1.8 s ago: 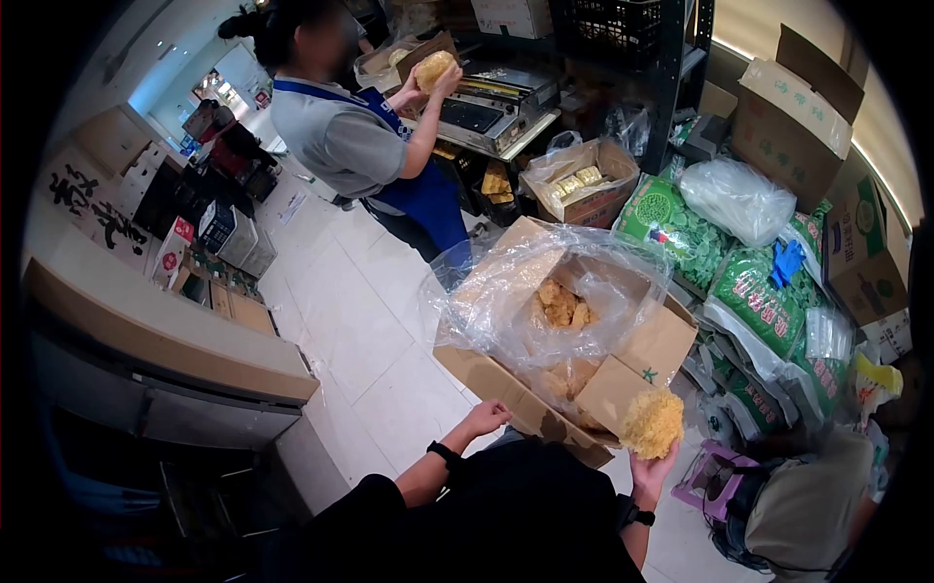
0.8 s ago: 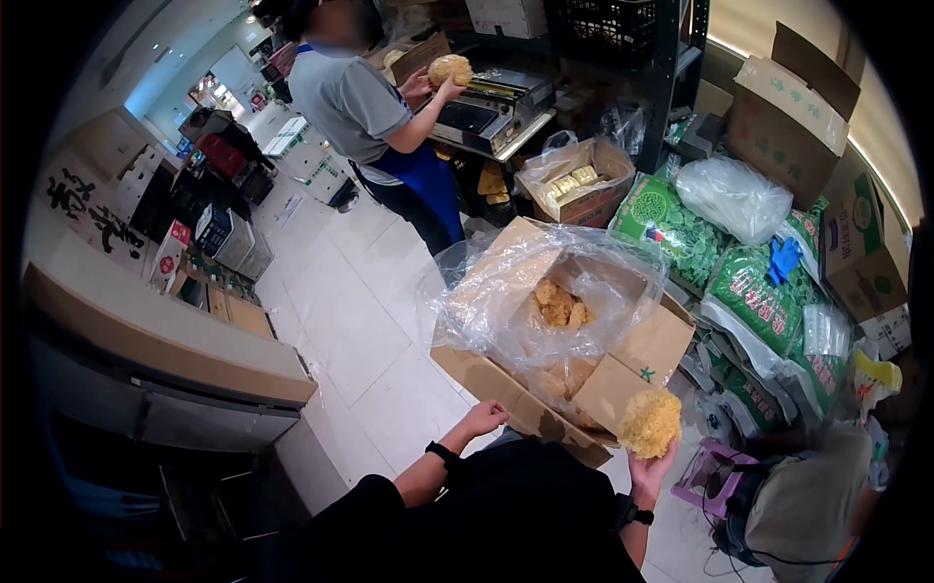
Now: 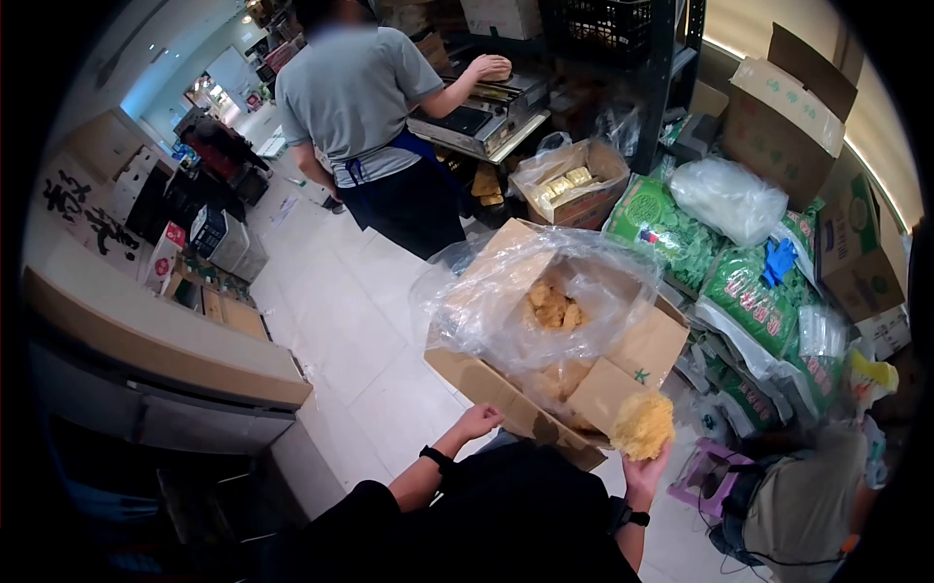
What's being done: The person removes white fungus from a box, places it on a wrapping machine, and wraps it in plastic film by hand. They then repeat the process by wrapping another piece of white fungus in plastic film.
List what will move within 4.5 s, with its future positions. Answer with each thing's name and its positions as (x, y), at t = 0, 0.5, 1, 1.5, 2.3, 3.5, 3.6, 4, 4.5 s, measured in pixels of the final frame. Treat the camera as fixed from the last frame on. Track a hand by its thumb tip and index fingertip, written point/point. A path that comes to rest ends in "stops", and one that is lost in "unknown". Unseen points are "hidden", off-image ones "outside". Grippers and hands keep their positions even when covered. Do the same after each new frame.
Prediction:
bunch of dried white fungus: (642, 424) (584, 402) (349, 338) (311, 282) (352, 166) (398, 93) (399, 92) (399, 88) (409, 80)
left hand: (502, 415)/(497, 415) (473, 394)/(469, 376) (324, 353)/(333, 323) (299, 288)/(308, 275) (334, 166)/(355, 167) (380, 89)/(396, 93) (381, 88)/(397, 93) (382, 85)/(398, 89) (392, 76)/(410, 79)
right hand: (670, 435)/(656, 416) (614, 408)/(598, 393) (366, 338)/(374, 328) (308, 279)/(334, 265) (357, 166)/(373, 161) (476, 62)/(493, 46) (480, 62)/(498, 48) (494, 47)/(510, 49) (498, 48)/(500, 46)

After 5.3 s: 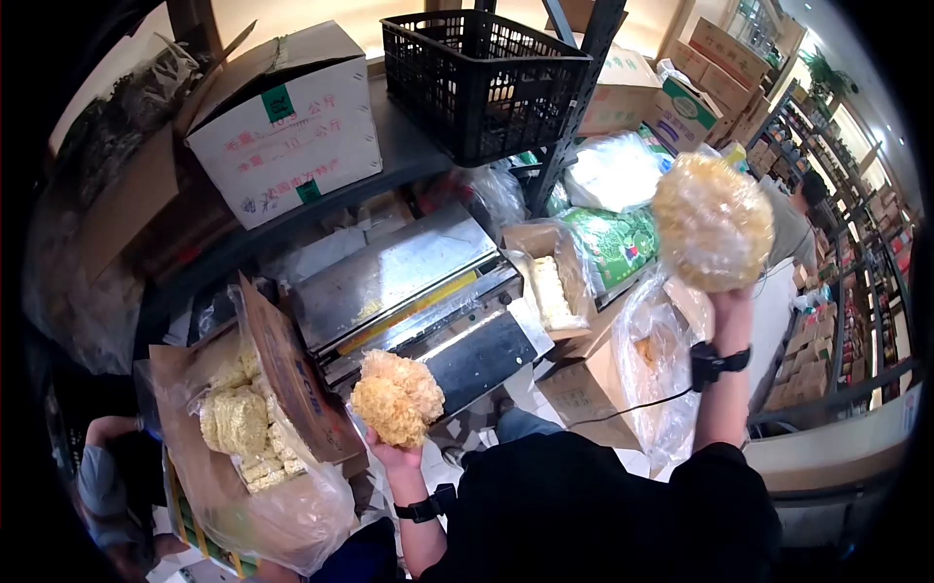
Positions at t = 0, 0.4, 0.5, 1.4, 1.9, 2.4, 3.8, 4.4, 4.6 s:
bunch of dried white fungus: (397, 398) (402, 366) (399, 359) (406, 406) (407, 409) (411, 413) (388, 256) stops
film-wrapped white fungus: (712, 222) (706, 55) (671, 36) hidden hidden hidden hidden hidden hidden
left hand: (366, 422)/(380, 387) (375, 388)/(381, 354) (378, 386)/(378, 352) (411, 435)/(380, 413) (409, 437)/(384, 414) (416, 443)/(386, 421) (369, 260)/(365, 256) (377, 252)/(360, 262) (379, 250)/(359, 266)
right hand: (766, 232)/(730, 198) (724, 69)/(729, 45) (676, 42)/(688, 18) (524, 42)/(531, 49) (523, 47)/(526, 41) (536, 30)/(542, 31) (410, 229)/(403, 237) (397, 231)/(401, 237) (394, 232)/(398, 240)

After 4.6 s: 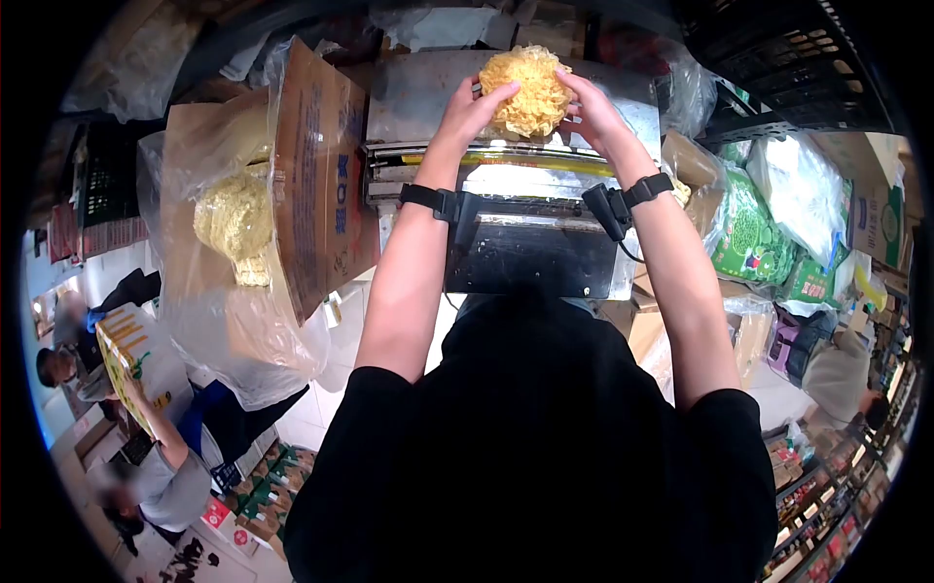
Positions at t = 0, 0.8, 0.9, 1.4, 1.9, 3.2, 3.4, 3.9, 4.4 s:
clear plastic film: hidden hidden hidden (516, 204) (505, 209) (514, 160) (515, 154) (526, 115) (521, 149)
left hand: (521, 80)/(484, 76) (524, 83)/(481, 78) (515, 79)/(471, 75) (412, 200)/(389, 203) (408, 196)/(410, 202) (382, 133)/(389, 140) (361, 127)/(368, 134) (341, 82)/(343, 78) (353, 143)/(336, 138)
right hand: (557, 68)/(555, 74) (559, 65)/(548, 78) (561, 66)/(556, 76) (622, 214)/(619, 223) (596, 199)/(585, 212) (649, 155)/(634, 158) (672, 152)/(655, 155) (701, 119)/(699, 119) (684, 172)/(703, 176)

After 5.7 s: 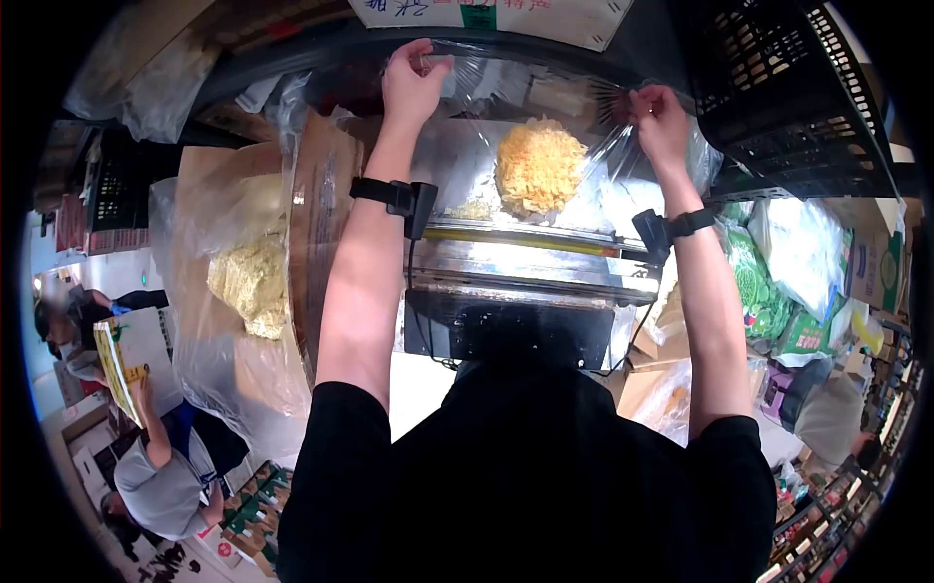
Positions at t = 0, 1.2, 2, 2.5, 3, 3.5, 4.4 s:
bunch of dried white fungus: (541, 166) (541, 166) (541, 165) (541, 166) (540, 169) (534, 196) (526, 304)
clear plastic film: (533, 124) (523, 153) (553, 161) (541, 172) (538, 176) (537, 195) (530, 303)
left hand: (453, 57)/(427, 42) (428, 84)/(418, 94) (514, 127)/(498, 130) (522, 131)/(500, 134) (517, 125)/(511, 130) (514, 163)/(499, 135) (535, 319)/(529, 308)
right hand: (634, 89)/(638, 92) (608, 121)/(601, 120) (694, 111)/(676, 111) (555, 134)/(587, 136) (546, 125)/(554, 137) (538, 204)/(570, 153) (545, 342)/(554, 290)

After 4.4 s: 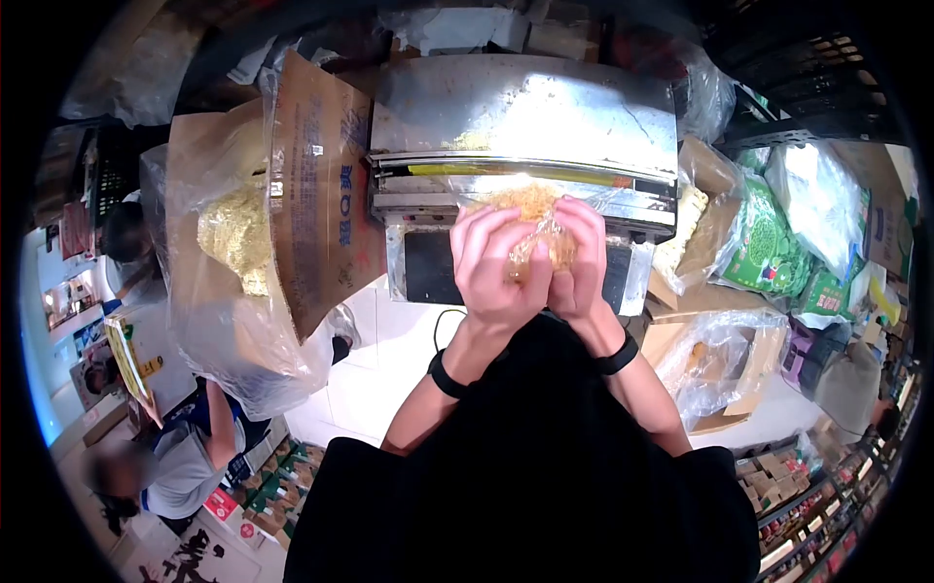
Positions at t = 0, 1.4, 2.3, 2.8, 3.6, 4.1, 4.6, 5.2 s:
bunch of dried white fungus: (531, 233) (526, 236) (534, 257) (541, 268) (544, 319) (545, 277) (532, 239) (531, 238)
clear plastic film: (531, 219) (523, 240) (529, 263) (533, 286) (534, 347) (545, 289) (532, 247) (528, 248)
left hand: (539, 237)/(530, 224) (519, 244)/(516, 212) (521, 272)/(521, 240) (522, 292)/(525, 259) (511, 362)/(517, 306) (520, 224)/(520, 230) (507, 191)/(503, 190) (516, 270)/(508, 203)
right hand: (551, 262)/(559, 205) (557, 241)/(557, 214) (564, 273)/(559, 238) (576, 306)/(565, 254) (542, 434)/(572, 304) (547, 259)/(561, 230) (535, 180)/(525, 204) (530, 185)/(557, 197)

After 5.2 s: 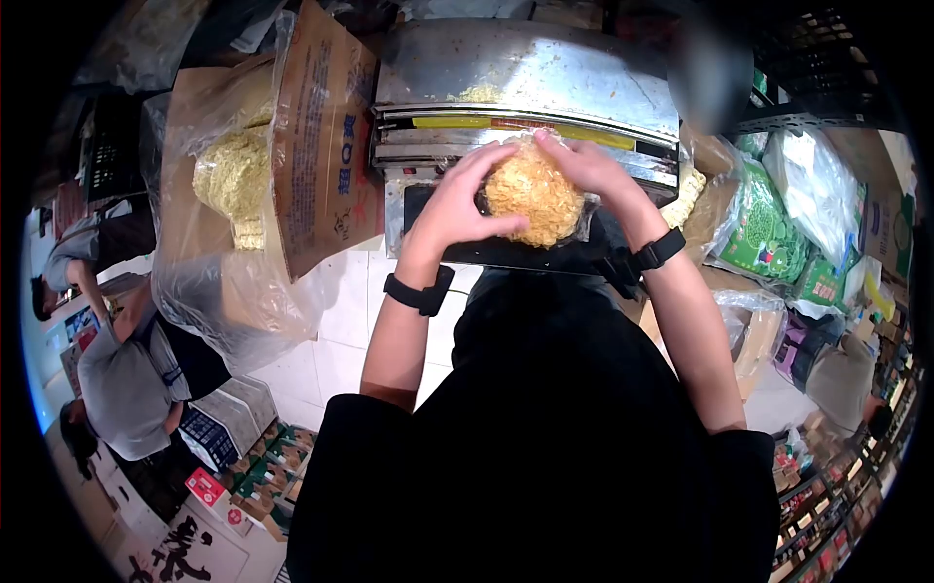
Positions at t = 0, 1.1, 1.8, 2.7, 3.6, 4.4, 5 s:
bunch of dried white fungus: (534, 194) (533, 174) (538, 172) (543, 224) (536, 182) (527, 164) (524, 162)
clear plastic film: (534, 194) (533, 171) (538, 169) (543, 224) (536, 182) (525, 169) (522, 166)
left hand: (524, 210)/(516, 143) (494, 217)/(499, 130) (514, 178)/(518, 126) (510, 230)/(517, 167) (529, 227)/(493, 147) (446, 176)/(461, 181) (500, 165)/(463, 158)
right hand: (537, 131)/(561, 152) (564, 215)/(561, 167) (562, 200)/(560, 164) (575, 245)/(565, 225) (553, 222)/(570, 139) (547, 158)/(544, 127) (531, 161)/(557, 132)

